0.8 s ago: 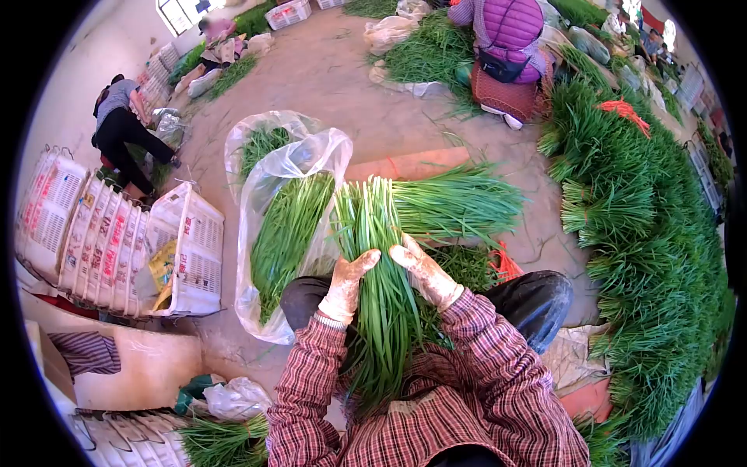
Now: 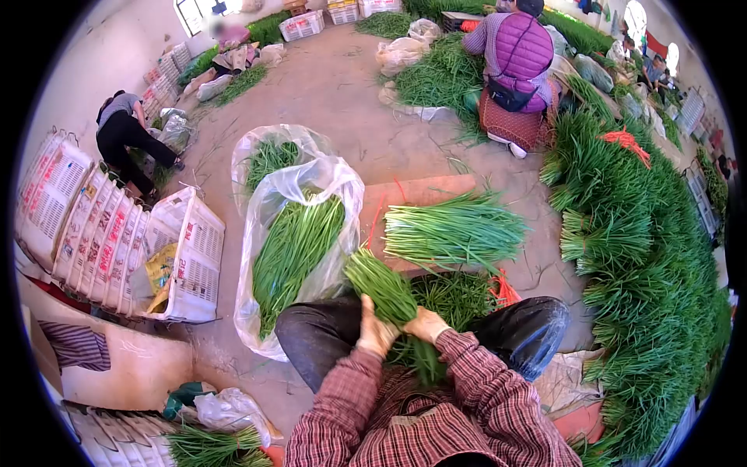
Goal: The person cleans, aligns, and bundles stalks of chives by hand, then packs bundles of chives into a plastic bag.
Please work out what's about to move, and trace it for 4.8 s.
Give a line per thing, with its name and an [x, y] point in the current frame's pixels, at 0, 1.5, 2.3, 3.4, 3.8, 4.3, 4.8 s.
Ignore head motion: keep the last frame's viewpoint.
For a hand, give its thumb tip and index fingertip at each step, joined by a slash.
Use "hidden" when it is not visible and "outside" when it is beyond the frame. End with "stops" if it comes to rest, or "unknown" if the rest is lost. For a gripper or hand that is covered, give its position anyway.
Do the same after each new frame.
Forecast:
bunch of green chives: [392, 299] [397, 331] [400, 344] [387, 325] [396, 327] [399, 329] [387, 335]
left hand: [364, 294]/[392, 290] [388, 393]/[402, 378] [380, 409]/[388, 375] [384, 377]/[357, 340] [382, 377]/[362, 337] [369, 374]/[362, 331] [358, 374]/[353, 340]
right hand: [401, 327]/[410, 308] [458, 229]/[448, 228] [420, 324]/[410, 309] [444, 270]/[440, 266] [483, 300]/[469, 284] [440, 303]/[442, 278] [481, 278]/[487, 274]

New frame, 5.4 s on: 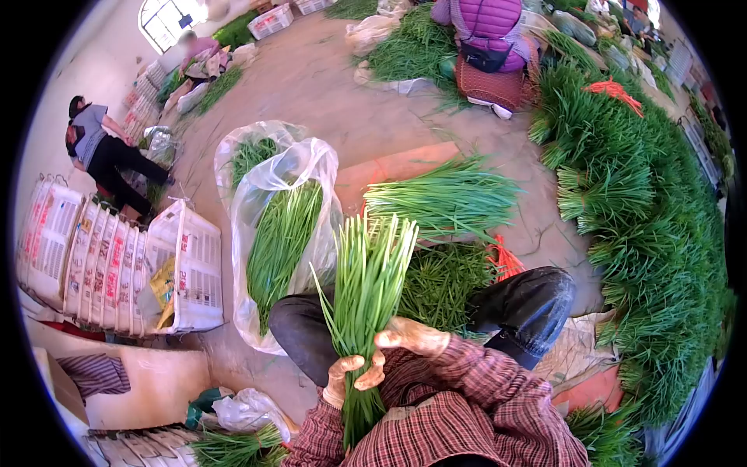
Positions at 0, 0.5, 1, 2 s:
bunch of green chives: [364, 306] [389, 318] [394, 321] [397, 323]
left hand: [356, 358]/[379, 357] [384, 383]/[404, 359] [392, 382]/[400, 365] [391, 388]/[399, 368]
right hand: [385, 339]/[363, 325] [414, 240]/[399, 228] [434, 228]/[431, 228] [429, 247]/[425, 252]

